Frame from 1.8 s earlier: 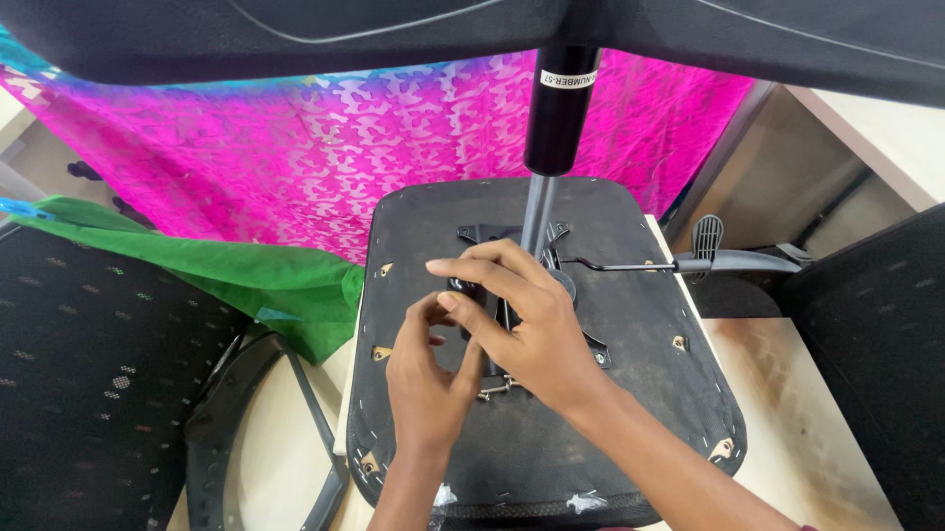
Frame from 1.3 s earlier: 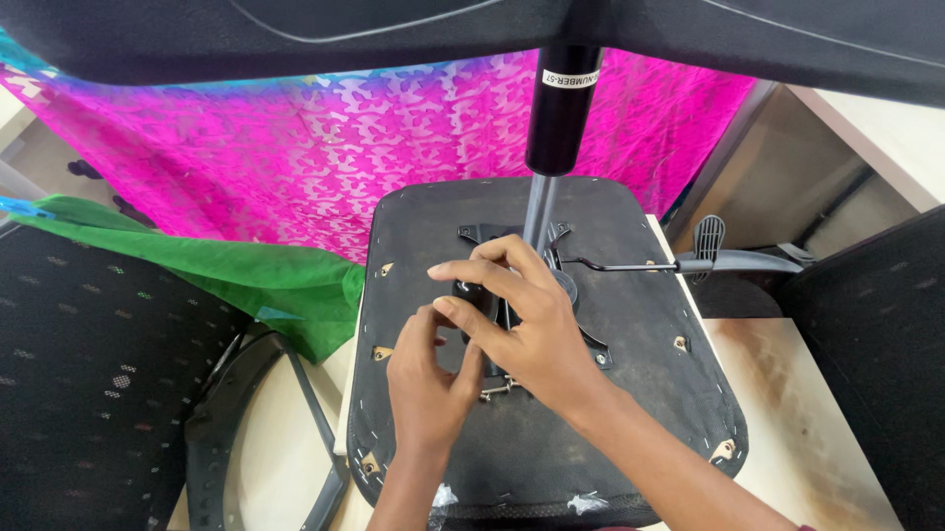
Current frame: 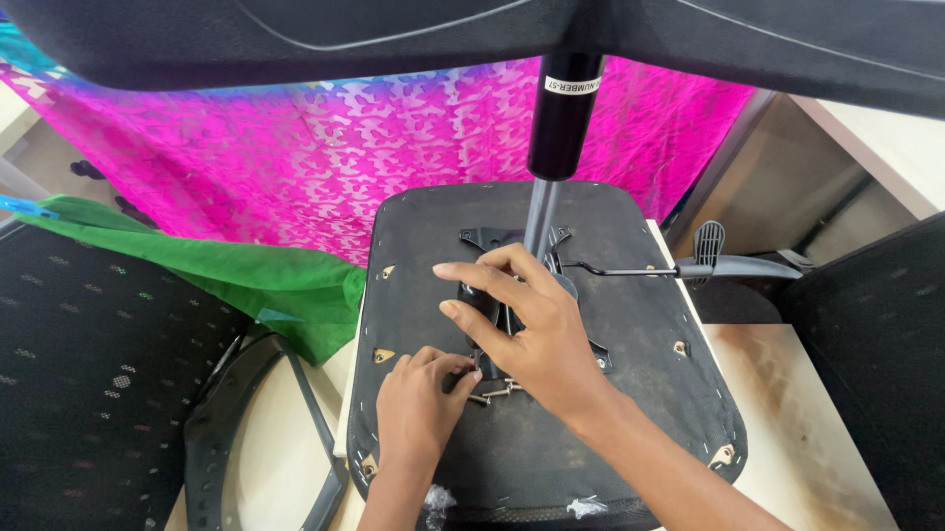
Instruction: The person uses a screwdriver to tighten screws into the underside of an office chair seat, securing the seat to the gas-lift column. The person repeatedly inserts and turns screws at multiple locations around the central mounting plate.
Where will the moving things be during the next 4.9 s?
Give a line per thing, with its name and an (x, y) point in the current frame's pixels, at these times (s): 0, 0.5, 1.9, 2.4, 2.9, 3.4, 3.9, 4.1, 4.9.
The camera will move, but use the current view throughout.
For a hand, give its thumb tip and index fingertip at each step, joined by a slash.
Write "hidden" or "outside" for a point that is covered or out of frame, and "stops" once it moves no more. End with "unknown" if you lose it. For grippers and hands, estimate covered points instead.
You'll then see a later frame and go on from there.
right hand: (449, 310)/(442, 266) (468, 296)/(452, 256) (464, 293)/(450, 257) (466, 291)/(450, 249) (454, 300)/(447, 262) (447, 297)/(440, 261) (435, 301)/(456, 265) (447, 287)/(446, 247) (436, 297)/(447, 260)

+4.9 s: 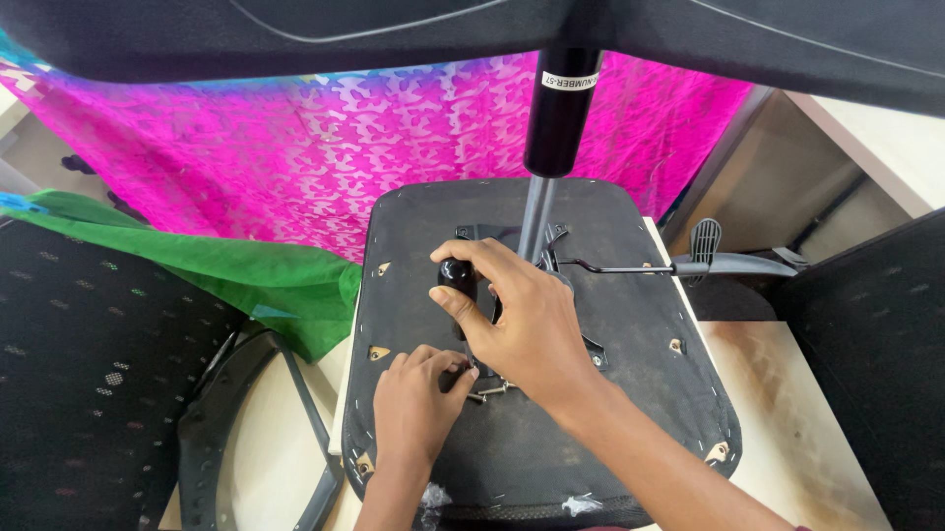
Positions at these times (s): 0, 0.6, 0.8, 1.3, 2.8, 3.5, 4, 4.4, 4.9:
black-handled screwdriver: (459, 302) (472, 300) (491, 298) (600, 280) (610, 235) (578, 216) (575, 211) stops
left hand: (472, 374)/(464, 369) (472, 370)/(464, 365) (474, 370)/(459, 362) (497, 408)/(482, 381) (525, 373)/(491, 313) (513, 376)/(509, 347) stops
right hand: (433, 295)/(443, 258) (434, 298)/(467, 273) (458, 277)/(484, 271) (549, 244)/(572, 255) (604, 255)/(616, 250) (579, 232)/(583, 213) (575, 218)/(578, 213) (569, 226)/(569, 215) (562, 227)/(570, 219)

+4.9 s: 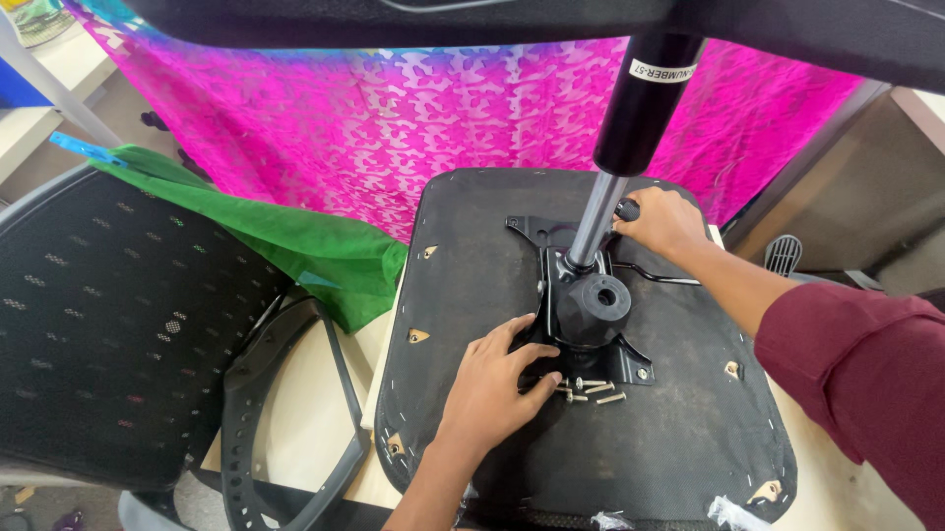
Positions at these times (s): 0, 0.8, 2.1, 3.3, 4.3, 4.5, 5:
black-handled screwdriver: (626, 214) (690, 144) (697, 163) (714, 165) (709, 162) (702, 161) (691, 154)
left hand: (555, 380)/(551, 353) (554, 376)/(552, 349) (553, 378)/(551, 352) (540, 339)/(530, 300) (532, 338)/(532, 286) stops
right hand: (616, 226)/(625, 218) (692, 99)/(724, 55) (707, 134)/(739, 113) (727, 133)/(759, 115) (721, 131)/(755, 112) (712, 129)/(744, 109) (695, 126)/(722, 105)

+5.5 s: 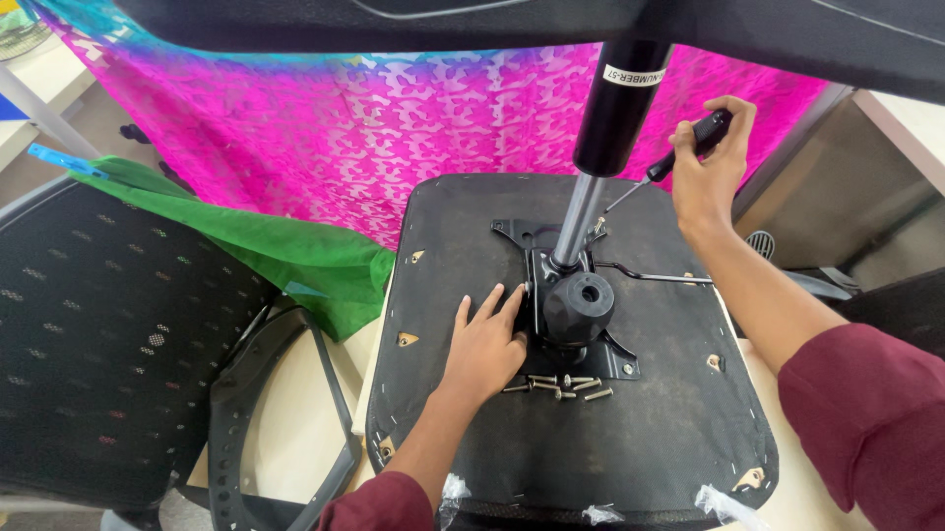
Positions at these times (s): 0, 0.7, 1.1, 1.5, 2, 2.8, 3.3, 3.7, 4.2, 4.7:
black-handled screwdriver: (673, 158) (658, 156) (651, 155) (650, 156) (643, 152) (659, 152) (649, 159) stops
right hand: (681, 126)/(710, 107) (669, 118)/(682, 86) (664, 118)/(669, 90) (661, 120)/(664, 106) (667, 98)/(668, 82) (677, 118)/(690, 83) (650, 130)/(664, 101) (648, 125)/(661, 90) (657, 125)/(673, 86) (663, 126)/(671, 101)

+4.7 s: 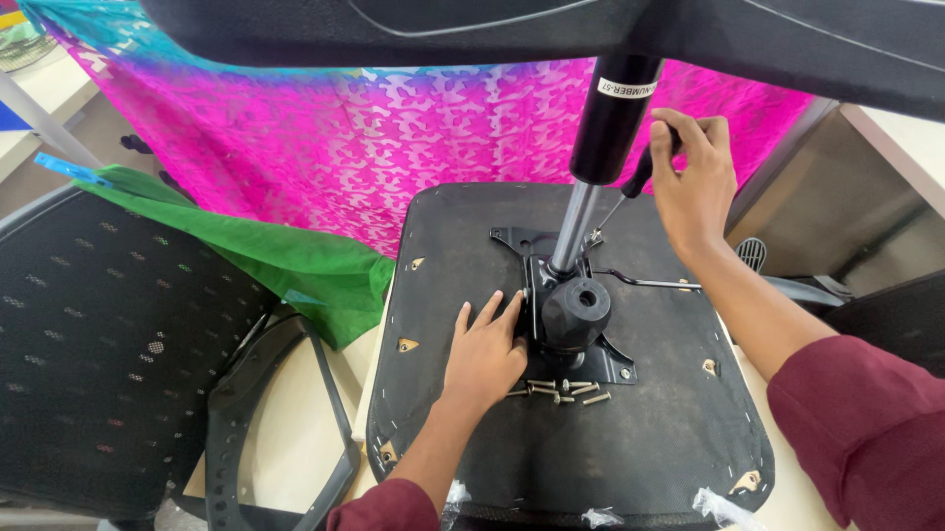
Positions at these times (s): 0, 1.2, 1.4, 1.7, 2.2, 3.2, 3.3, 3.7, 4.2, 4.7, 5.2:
black-handled screwdriver: (642, 170) (630, 171) stops
right hand: (657, 137)/(665, 112) (644, 138)/(653, 101) (643, 141)/(649, 113) (638, 135)/(646, 115) (647, 134)/(653, 89) (641, 133)/(651, 91) (635, 138)/(645, 100) (633, 142)/(639, 114) (642, 132)/(647, 96) stops

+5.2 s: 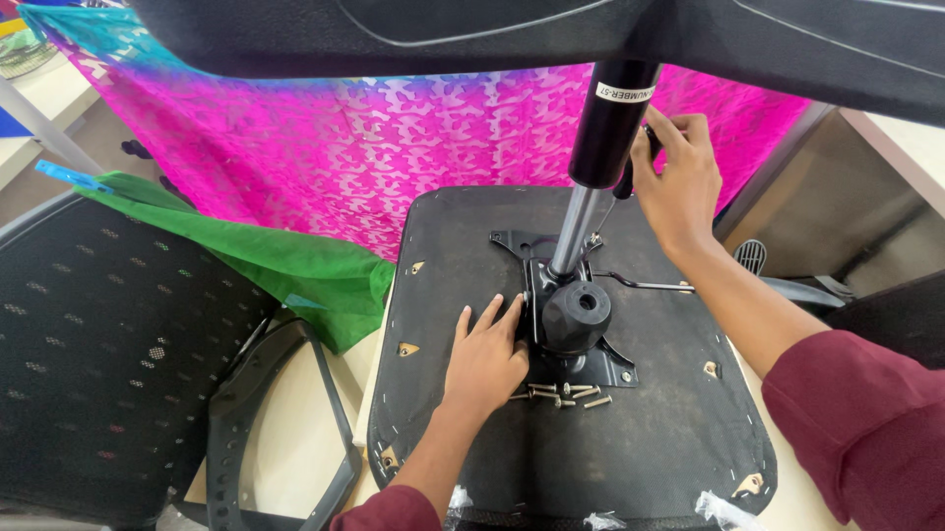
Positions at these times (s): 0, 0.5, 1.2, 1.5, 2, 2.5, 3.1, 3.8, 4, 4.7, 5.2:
right hand: (641, 141)/(651, 104) (644, 138)/(654, 97) (640, 138)/(642, 103) (641, 139)/(646, 99) (636, 142)/(641, 113) (635, 155)/(644, 115) (630, 151)/(638, 121) (632, 150)/(637, 123) (634, 145)/(644, 102) (639, 144)/(645, 98) (636, 147)/(643, 109)

